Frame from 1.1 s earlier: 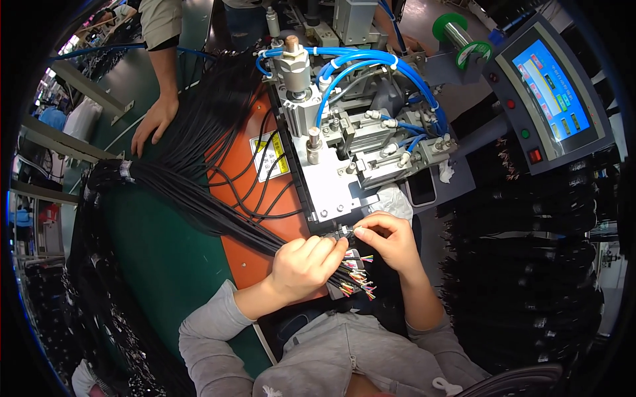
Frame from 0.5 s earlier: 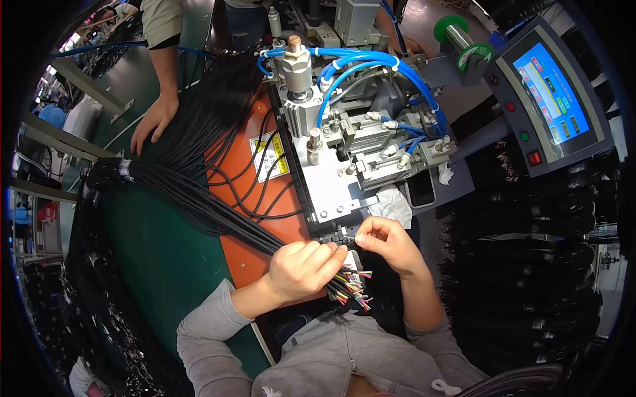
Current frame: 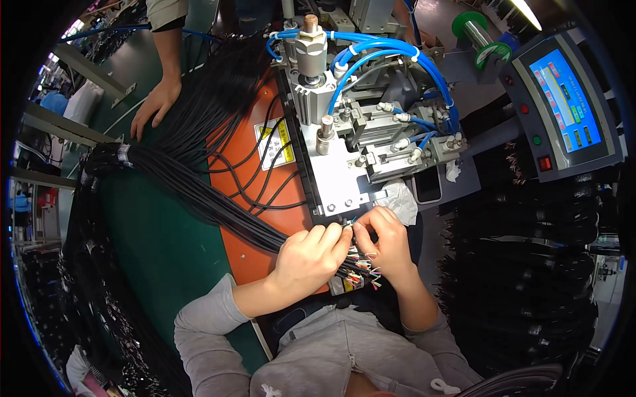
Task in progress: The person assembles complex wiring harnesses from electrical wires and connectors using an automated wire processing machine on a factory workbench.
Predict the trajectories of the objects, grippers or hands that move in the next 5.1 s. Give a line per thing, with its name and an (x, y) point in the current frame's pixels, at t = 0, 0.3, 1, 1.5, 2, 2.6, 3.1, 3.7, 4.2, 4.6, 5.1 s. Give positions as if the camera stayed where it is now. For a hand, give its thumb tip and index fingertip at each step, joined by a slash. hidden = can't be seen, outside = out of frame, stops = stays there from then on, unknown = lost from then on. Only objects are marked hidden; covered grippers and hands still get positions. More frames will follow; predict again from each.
left hand: (335, 247)/(342, 229) (334, 246)/(342, 228) (324, 240)/(328, 228) (320, 241)/(330, 217) (335, 245)/(336, 229) (339, 244)/(335, 235) (331, 245)/(341, 229) (331, 240)/(343, 226) (328, 238)/(337, 227) (322, 242)/(331, 231) (341, 248)/(345, 229)
right hand: (357, 225)/(362, 227) (356, 222)/(360, 223) (349, 216)/(351, 218) (340, 258)/(332, 247) (339, 239)/(350, 228) (342, 239)/(350, 231) (355, 237)/(360, 234) (352, 226)/(357, 226) (347, 222)/(352, 217) (358, 218)/(361, 214) (350, 242)/(356, 231)

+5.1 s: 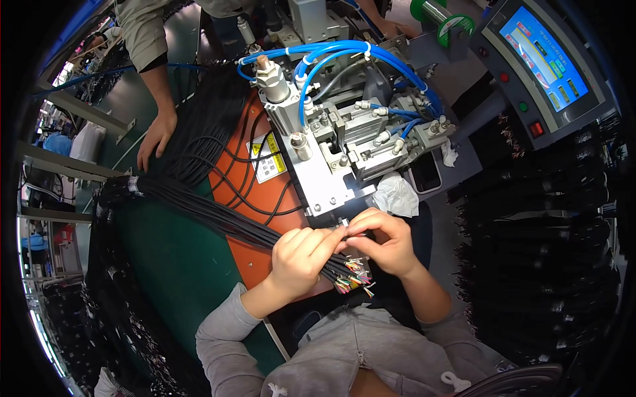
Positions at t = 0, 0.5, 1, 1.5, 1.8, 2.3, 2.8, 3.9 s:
left hand: (341, 248)/(341, 228) (337, 245)/(330, 239) (332, 243)/(334, 234) (335, 242)/(346, 226) (336, 242)/(341, 228) (332, 241)/(336, 228) (320, 242)/(322, 227) (339, 237)/(335, 229)
right hand: (349, 241)/(352, 229) (339, 241)/(343, 231) (351, 237)/(359, 231) (354, 220)/(358, 221) (355, 222)/(357, 220) (349, 224)/(350, 218) (347, 247)/(338, 240) (343, 228)/(345, 223)

